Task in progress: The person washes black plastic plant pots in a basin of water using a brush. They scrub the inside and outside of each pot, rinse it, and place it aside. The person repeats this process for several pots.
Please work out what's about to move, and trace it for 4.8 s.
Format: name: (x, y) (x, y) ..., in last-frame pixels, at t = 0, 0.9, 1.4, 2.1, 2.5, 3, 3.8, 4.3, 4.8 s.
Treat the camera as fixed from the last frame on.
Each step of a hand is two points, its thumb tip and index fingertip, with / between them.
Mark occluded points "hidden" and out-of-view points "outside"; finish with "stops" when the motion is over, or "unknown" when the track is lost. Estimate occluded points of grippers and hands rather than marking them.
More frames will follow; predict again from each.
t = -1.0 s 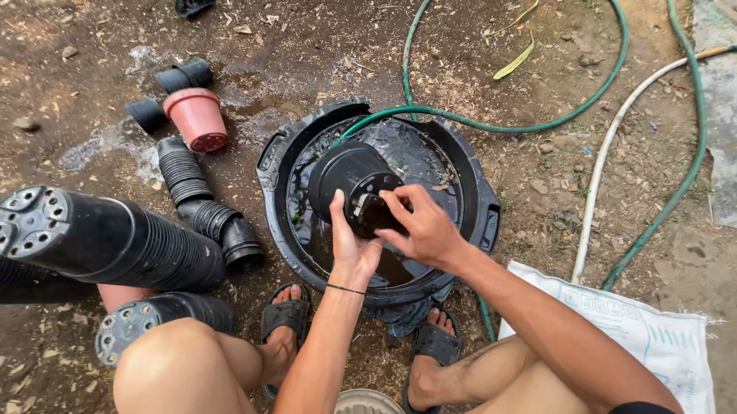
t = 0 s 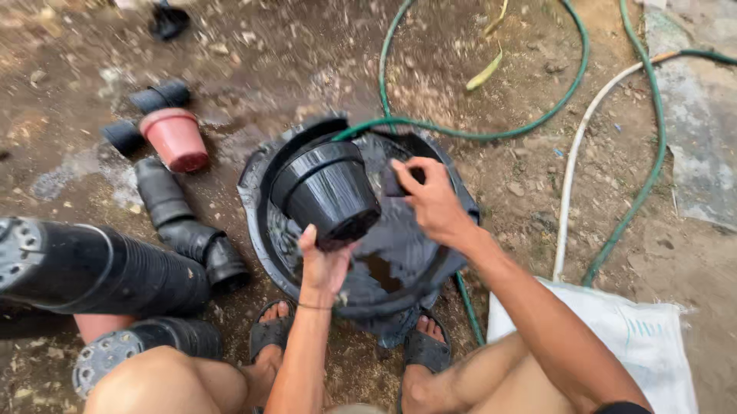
black plastic plant pot: (327, 193) (391, 209) (366, 228) (374, 233) (351, 205) (351, 200) (349, 192) (354, 162) (400, 161)
dark scrub brush with white bristles: (402, 179) (427, 179) (439, 179) (438, 187) (442, 184) (408, 187) (405, 184) (400, 164) (394, 187)
left hand: (316, 225)/(343, 207) (393, 257)/(346, 190) (351, 226)/(333, 224) (378, 251)/(370, 202) (367, 218)/(324, 178) (346, 219)/(310, 171) (293, 195)/(349, 183) (330, 146)/(355, 158) (376, 152)/(395, 161)
right hand: (405, 202)/(388, 168) (439, 189)/(421, 186) (424, 190)/(448, 170) (427, 197)/(448, 167) (432, 201)/(452, 169) (393, 201)/(420, 179) (393, 195)/(414, 173) (390, 192)/(412, 151) (379, 196)/(380, 185)

